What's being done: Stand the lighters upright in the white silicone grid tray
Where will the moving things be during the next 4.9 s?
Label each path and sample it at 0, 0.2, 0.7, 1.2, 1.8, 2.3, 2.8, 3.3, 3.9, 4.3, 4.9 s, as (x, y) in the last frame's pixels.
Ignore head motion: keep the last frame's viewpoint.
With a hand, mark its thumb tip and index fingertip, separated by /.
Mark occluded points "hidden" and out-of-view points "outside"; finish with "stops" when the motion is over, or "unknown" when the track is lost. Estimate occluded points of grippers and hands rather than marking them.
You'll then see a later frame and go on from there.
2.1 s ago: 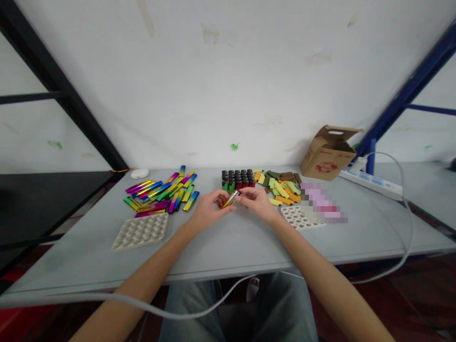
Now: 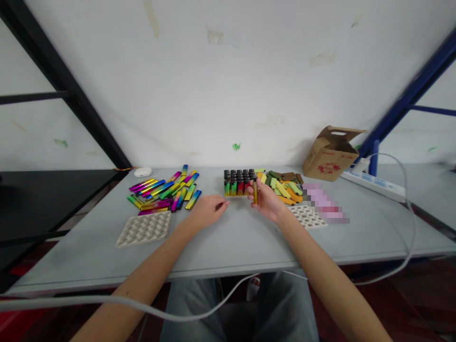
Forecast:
gold metallic lighter: (255, 192) (256, 193) (258, 196) (260, 195) (250, 198) (259, 193) (257, 195) (256, 194) (257, 193) (254, 193) (238, 201)
left hand: (229, 203)/(225, 211) (229, 203)/(225, 211) (229, 203)/(225, 211) (228, 203)/(225, 211) (228, 203)/(224, 211) (227, 203)/(223, 211) (227, 203)/(224, 210) (227, 203)/(224, 211) (228, 203)/(223, 211) (227, 203)/(224, 211) (236, 205)/(233, 200)
right hand: (255, 177)/(251, 185) (255, 178)/(250, 187) (256, 176)/(255, 195) (260, 173)/(253, 191) (247, 188)/(239, 191) (257, 179)/(261, 197) (254, 183)/(257, 197) (253, 184)/(255, 198) (254, 182)/(253, 195) (255, 182)/(249, 193) (235, 202)/(237, 198)

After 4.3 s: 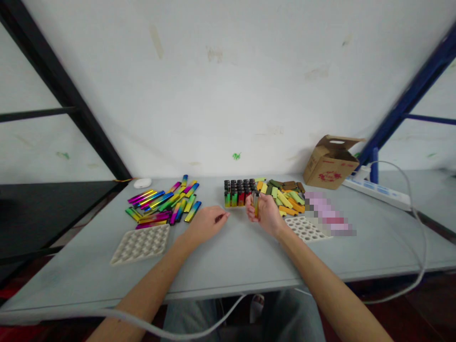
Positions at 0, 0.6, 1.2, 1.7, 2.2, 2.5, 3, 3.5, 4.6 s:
gold metallic lighter: (256, 204) (240, 212) (209, 183) (222, 189) (225, 194) hidden hidden hidden hidden
left hand: (229, 214)/(225, 223) (237, 218)/(234, 212) (213, 187)/(212, 186) (224, 193)/(224, 189) (223, 199)/(226, 196) (223, 200)/(228, 197) (223, 199)/(224, 187) (226, 204)/(222, 185) (227, 208)/(229, 209)
right hand: (257, 193)/(251, 205) (237, 214)/(238, 210) (238, 206)/(238, 211) (240, 206)/(239, 212) (241, 206)/(240, 212) (241, 206)/(240, 212) (241, 206)/(240, 212) (257, 194)/(253, 199) (253, 205)/(253, 200)

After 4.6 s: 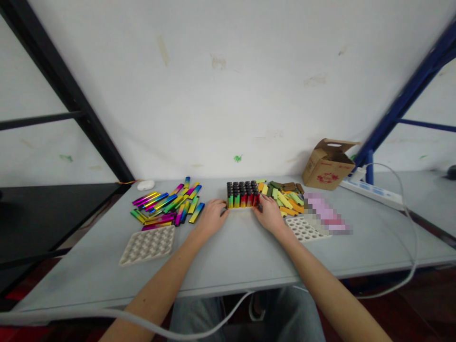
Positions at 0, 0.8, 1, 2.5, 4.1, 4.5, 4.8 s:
tray filled with green and red lighters: (243, 196) (239, 188) (237, 185) (238, 177) stops
white silicone grid tray: (148, 245) (148, 245) (148, 245) (151, 245) (238, 218) stops
left hand: (229, 209)/(231, 210) (225, 200)/(226, 202) (225, 196)/(226, 198) (169, 274)/(173, 259) unknown
right hand: (255, 206)/(254, 201) (249, 200)/(251, 196) (249, 196)/(251, 193) (233, 208)/(233, 193) (247, 216)/(243, 215) stops

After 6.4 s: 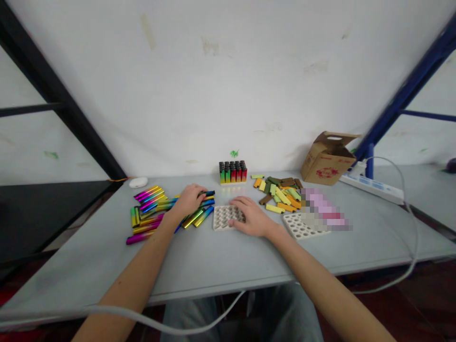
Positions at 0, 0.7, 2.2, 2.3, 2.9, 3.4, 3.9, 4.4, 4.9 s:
blue and gold metallic lighter: (205, 195) (236, 189) (254, 186) (253, 186) (250, 190) (249, 191) (251, 184) (245, 189) (243, 193)
left hand: (205, 194)/(208, 193) (233, 200)/(232, 187) (226, 219)/(223, 199) stops
right hand: (230, 222)/(229, 205) (234, 182)/(231, 189) (252, 178)/(253, 189) (252, 180)/(252, 189) (248, 179)/(248, 193) (247, 181)/(246, 194) (246, 183)/(246, 181) (240, 190)/(240, 188) (242, 199)/(239, 194)

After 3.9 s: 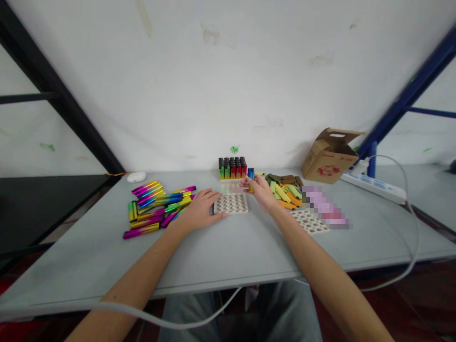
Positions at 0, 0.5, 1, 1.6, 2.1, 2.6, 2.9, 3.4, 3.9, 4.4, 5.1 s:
blue and gold metallic lighter: (251, 181) (244, 185) (242, 189) (246, 189) (245, 189) (245, 187) (246, 187) (249, 185) (246, 187) stops
right hand: (246, 179)/(246, 177) (240, 186)/(240, 184) (241, 195)/(239, 190) (240, 186)/(240, 192) (240, 188)/(237, 188) (237, 187)/(237, 183) (239, 185)/(241, 181) (243, 179)/(242, 184) (240, 183)/(238, 186) (241, 185)/(241, 186) (239, 186)/(237, 188)

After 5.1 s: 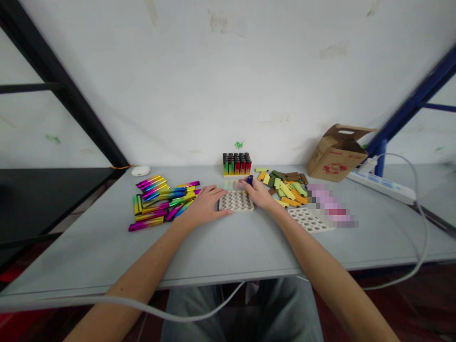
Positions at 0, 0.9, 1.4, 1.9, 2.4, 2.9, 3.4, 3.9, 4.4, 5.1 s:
blue and gold metallic lighter: (249, 182) (255, 178) (264, 171) (254, 176) (248, 183) (248, 181) (255, 175) (264, 174) (247, 184) (240, 192)
right hand: (243, 182)/(241, 184) (246, 174)/(245, 179) (263, 165)/(257, 166) (250, 176)/(251, 175) (244, 185)/(246, 184) (245, 182)/(247, 180) (251, 171)/(252, 173) (262, 171)/(259, 168) (244, 186)/(240, 180) (237, 195)/(239, 191)

